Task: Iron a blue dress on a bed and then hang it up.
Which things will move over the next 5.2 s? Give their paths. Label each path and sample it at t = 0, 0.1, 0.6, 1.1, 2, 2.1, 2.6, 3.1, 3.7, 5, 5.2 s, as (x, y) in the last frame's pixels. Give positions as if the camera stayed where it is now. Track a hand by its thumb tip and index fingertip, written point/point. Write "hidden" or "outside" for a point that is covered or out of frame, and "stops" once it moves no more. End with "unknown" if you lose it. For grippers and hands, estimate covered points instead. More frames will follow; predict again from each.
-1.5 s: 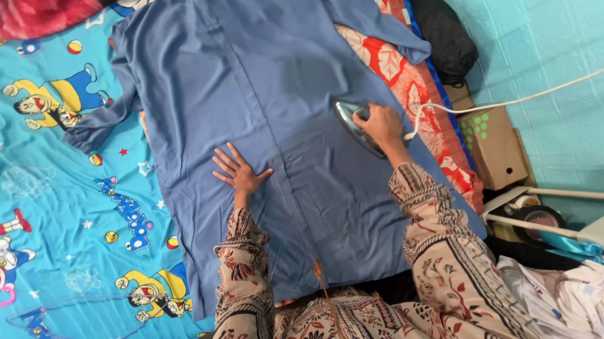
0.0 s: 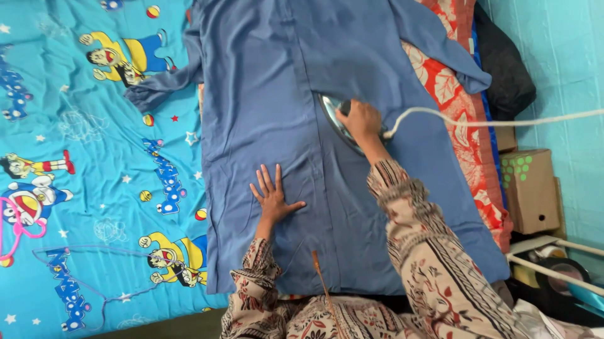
grey and chrome electric iron: (347, 122) (347, 135) (364, 193) (354, 159) (333, 136) (336, 148) (400, 167) (465, 147) (463, 107) (479, 115) (479, 115)
left hand: (308, 205)/(276, 165) (307, 205)/(275, 165) (299, 191)/(274, 164) (305, 202)/(273, 166) (307, 203)/(273, 165) (307, 203)/(274, 166) (306, 201)/(271, 164) (304, 201)/(271, 163) (304, 204)/(270, 168) (351, 238)/(343, 221) (386, 269)/(371, 231)
right hand: (336, 110)/(353, 109) (334, 123)/(351, 120) (344, 197)/(358, 187) (334, 155)/(352, 148) (322, 120)/(338, 120) (324, 135)/(341, 134) (390, 156)/(409, 159) (461, 128)/(484, 132) (450, 97)/(473, 97) (442, 172)/(438, 170) (441, 138)/(437, 126)

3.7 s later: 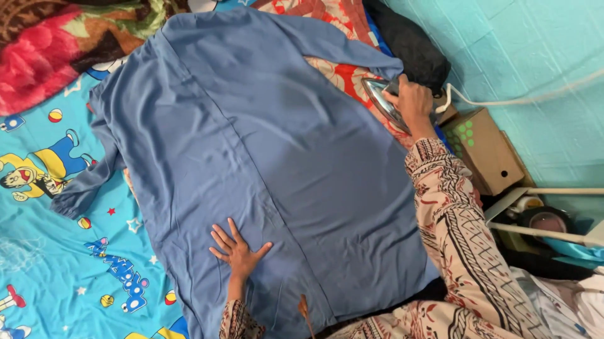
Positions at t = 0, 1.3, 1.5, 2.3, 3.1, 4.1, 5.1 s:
blue long-sleeved dress: (260, 160) (262, 165) (256, 171) (248, 147) (246, 140) (250, 140) (235, 97)
grey and chrome electric iron: (393, 102) (411, 117) stops
left hand: (274, 243)/(227, 220) (328, 266)/(314, 251) (370, 289)/(343, 256) (240, 222)/(236, 216) (275, 231)/(283, 229) (266, 224)/(281, 221) outside/(19, 114)
right hand: (382, 92)/(403, 85) (395, 171)/(394, 168) (377, 142)/(373, 128) (350, 164)/(361, 152) (379, 165)/(385, 161) (382, 147)/(382, 143) unknown

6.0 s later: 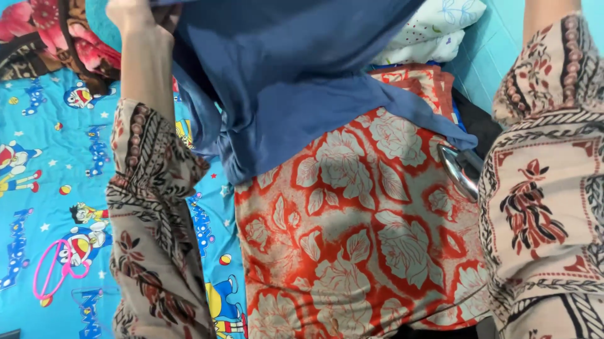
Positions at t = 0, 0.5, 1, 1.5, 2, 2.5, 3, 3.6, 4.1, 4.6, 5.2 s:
blue long-sleeved dress: (316, 90) (311, 71) (318, 100) (324, 178) (331, 183) (332, 184) (333, 183) (326, 172) (334, 181) stops
grey and chrome electric iron: (461, 169) (461, 169) (461, 169) (461, 169) (461, 169) (461, 169) (461, 169) (454, 180) (441, 237) (438, 235) (437, 231)

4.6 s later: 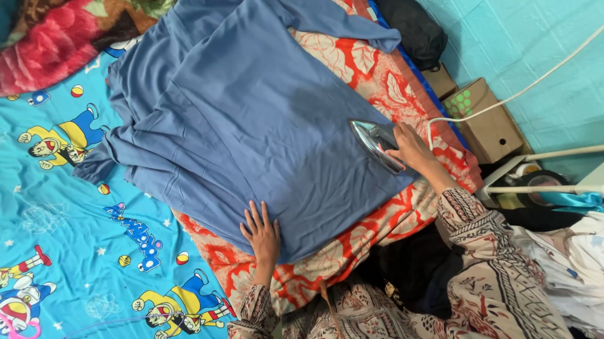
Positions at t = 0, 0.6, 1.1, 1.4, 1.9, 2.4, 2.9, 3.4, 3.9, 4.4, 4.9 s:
grey and chrome electric iron: (380, 146) (380, 142) (395, 155) (414, 156) (392, 147) (367, 123) (340, 98) (311, 77) (320, 108) (365, 149) (395, 184)
left hand: (275, 218)/(262, 201) (274, 216)/(262, 199) (274, 217)/(261, 200) (275, 216)/(261, 200) (274, 217)/(261, 200) (275, 217)/(262, 200) (280, 215)/(262, 199) (280, 214)/(262, 198) (282, 217)/(263, 201) (280, 223)/(260, 208) (273, 238)/(239, 267)
right hand: (387, 153)/(395, 130) (375, 138)/(394, 127) (387, 148)/(407, 149) (406, 147)/(427, 150) (384, 137)/(403, 137) (359, 112)/(378, 117) (331, 88)/(351, 94) (303, 68)/(323, 71) (310, 99)/(331, 102) (357, 137)/(376, 141) (388, 175)/(406, 176)

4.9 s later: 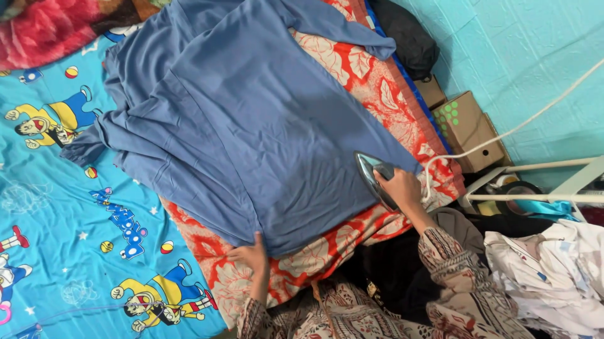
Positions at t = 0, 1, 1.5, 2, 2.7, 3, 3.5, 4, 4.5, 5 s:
blue long-sleeved dress: (255, 118) (257, 121) (254, 116) (258, 115) (262, 131) (262, 131) (264, 132) (259, 130) stops
grey and chrome electric iron: (379, 180) (327, 145) (298, 111) (305, 130) (358, 169) (362, 190) (347, 205) (323, 187) (297, 154) (272, 130)
left hand: (256, 228)/(219, 256) (263, 238)/(259, 236) (258, 240)/(258, 238) (261, 240)/(261, 239) (267, 247)/(260, 251) (268, 249)/(263, 252) (270, 252)/(270, 253) stops
right hand: (373, 172)/(391, 175) (318, 132)/(336, 138) (288, 97)/(307, 102) (295, 117)/(314, 120) (349, 161)/(369, 165) (354, 182)/(372, 186) (339, 198)/(357, 200) (315, 179)/(332, 181) (287, 145)/(305, 147) (260, 118)/(279, 122)

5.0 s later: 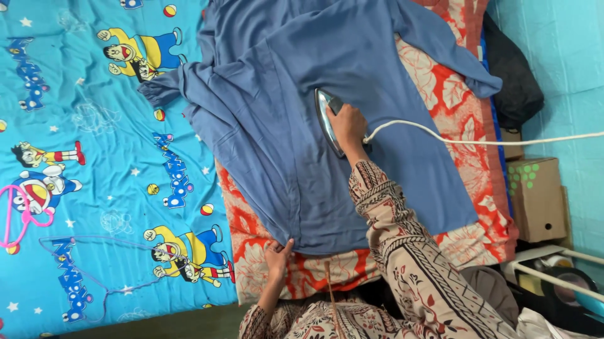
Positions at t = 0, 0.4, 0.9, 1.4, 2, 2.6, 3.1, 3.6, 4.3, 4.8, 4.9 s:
blue long-sleeved dress: (321, 113) (318, 116) (322, 128) (326, 130) (327, 125) (328, 115) (327, 110) (331, 110) (332, 130) (333, 140) (334, 141)
grey and chrome electric iron: (333, 121) (337, 139) (355, 196) (369, 227) (353, 222) (331, 174) (314, 129) (310, 112) (318, 173) (321, 217) (321, 220)
left hand: (292, 239)/(292, 240) (291, 237)/(291, 240) (291, 235)/(289, 243) (289, 237)/(288, 243) (290, 239)/(288, 243) (292, 242)/(288, 252) (294, 242)/(290, 248) stops
right hand: (325, 106)/(342, 115) (329, 128)/(345, 134) (348, 185)/(364, 191) (363, 220)/(379, 225) (347, 217)/(363, 216) (325, 162)/(339, 165) (308, 117)/(322, 124) (303, 97)/(316, 105) (309, 164)/(325, 168) (315, 212)/(330, 210) (315, 218)/(330, 215)

